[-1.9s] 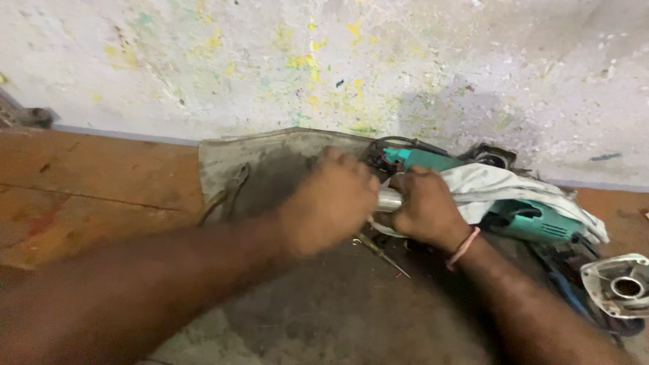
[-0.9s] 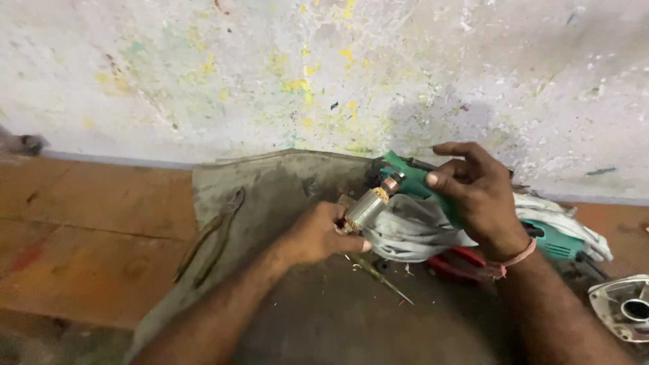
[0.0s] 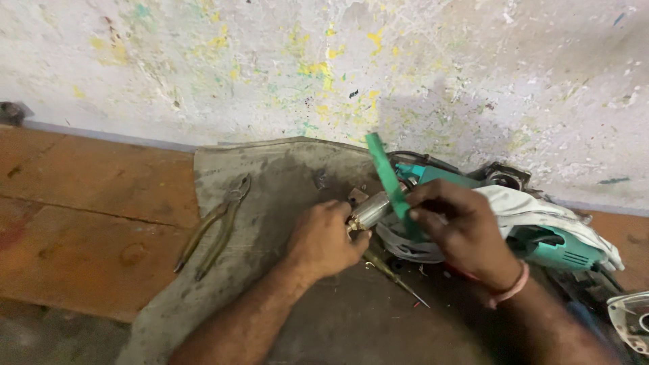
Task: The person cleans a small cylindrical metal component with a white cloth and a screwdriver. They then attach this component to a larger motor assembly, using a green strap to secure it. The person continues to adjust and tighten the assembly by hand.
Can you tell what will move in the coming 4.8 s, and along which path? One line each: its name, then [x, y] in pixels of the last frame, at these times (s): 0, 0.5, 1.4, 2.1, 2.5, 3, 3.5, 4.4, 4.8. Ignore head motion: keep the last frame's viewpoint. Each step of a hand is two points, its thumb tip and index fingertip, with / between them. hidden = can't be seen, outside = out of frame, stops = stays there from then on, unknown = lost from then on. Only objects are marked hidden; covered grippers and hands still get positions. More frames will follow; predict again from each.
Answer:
cylindrical metal motor armature: [371, 211] [368, 223] [390, 241] [426, 247] [415, 236] [427, 263] [427, 259] [427, 250] [420, 256]
green strap: [391, 187] [360, 199] [386, 211] [425, 247] [406, 199] [428, 259] [428, 254] [429, 247] [416, 211]
left hand: [365, 235]/[348, 223] [368, 241]/[360, 220] [381, 260]/[381, 256] [410, 258]/[423, 232] [405, 256]/[392, 239] [410, 261]/[417, 243] [411, 265]/[442, 245] [400, 263]/[424, 242] [431, 273]/[411, 258]
right hand: [414, 217]/[410, 202] [394, 241]/[384, 220] [405, 235]/[396, 214] [406, 273]/[414, 246] [424, 241]/[422, 203] [403, 292]/[406, 248] [398, 281]/[405, 245] [406, 272]/[417, 244] [430, 242]/[433, 213]

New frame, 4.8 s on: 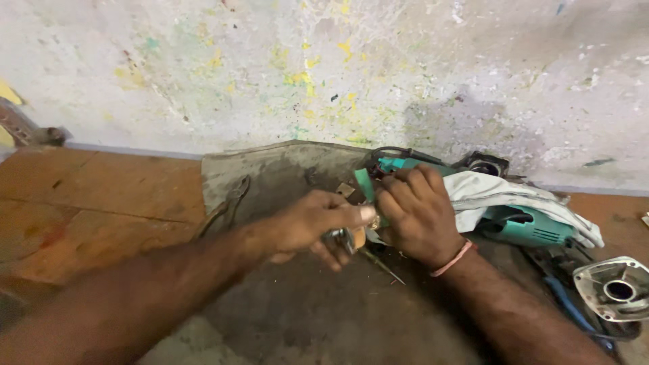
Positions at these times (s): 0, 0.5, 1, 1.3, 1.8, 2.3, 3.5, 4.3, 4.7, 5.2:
cylindrical metal motor armature: [369, 225] [376, 214] [342, 208] [331, 194] [339, 193] [341, 195] [303, 211] [328, 220] stops
green strap: [366, 188] [395, 215] [531, 124] [516, 144] [432, 198] hidden hidden hidden hidden hidden
white cloth: [483, 197] [483, 197] [483, 197] [483, 197] [483, 197] [408, 166] [432, 197] stops
screwdriver with olive handle: [377, 262] [377, 262] [377, 262] [377, 262] [377, 262] [377, 262] [362, 245] [377, 175] [372, 229] [371, 242]
left hand: [371, 236]/[366, 230] [333, 223]/[345, 210] [323, 230]/[316, 207] [316, 218]/[305, 198] [325, 216]/[314, 196] [333, 213]/[325, 212] [288, 189]/[286, 175] [327, 184]/[325, 183] [329, 184]/[326, 186] [331, 181]/[329, 180]
right hand: [381, 214]/[377, 187] [370, 250]/[380, 218] [513, 158]/[538, 156] [510, 162]/[545, 146] [453, 169]/[462, 155] [426, 159]/[430, 156] [379, 258]/[370, 246] [375, 196]/[372, 185] [347, 230]/[346, 218] [344, 237]/[342, 225]

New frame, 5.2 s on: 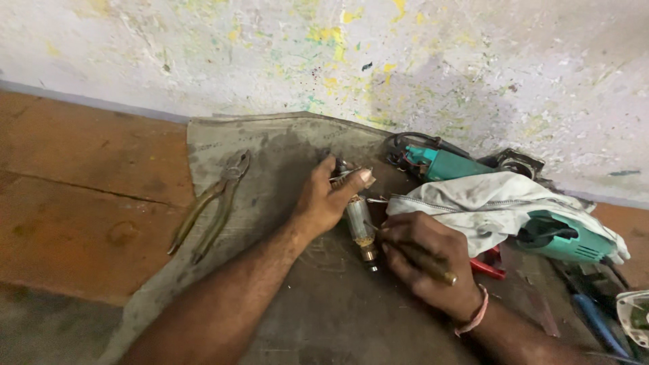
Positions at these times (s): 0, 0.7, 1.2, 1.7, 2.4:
screwdriver with olive handle: [414, 254] [408, 258] [418, 271] [415, 255] [415, 256]
right hand: [387, 249]/[387, 236] [387, 251]/[384, 235] [390, 263]/[388, 246] [389, 246]/[386, 230] [389, 248]/[384, 231]

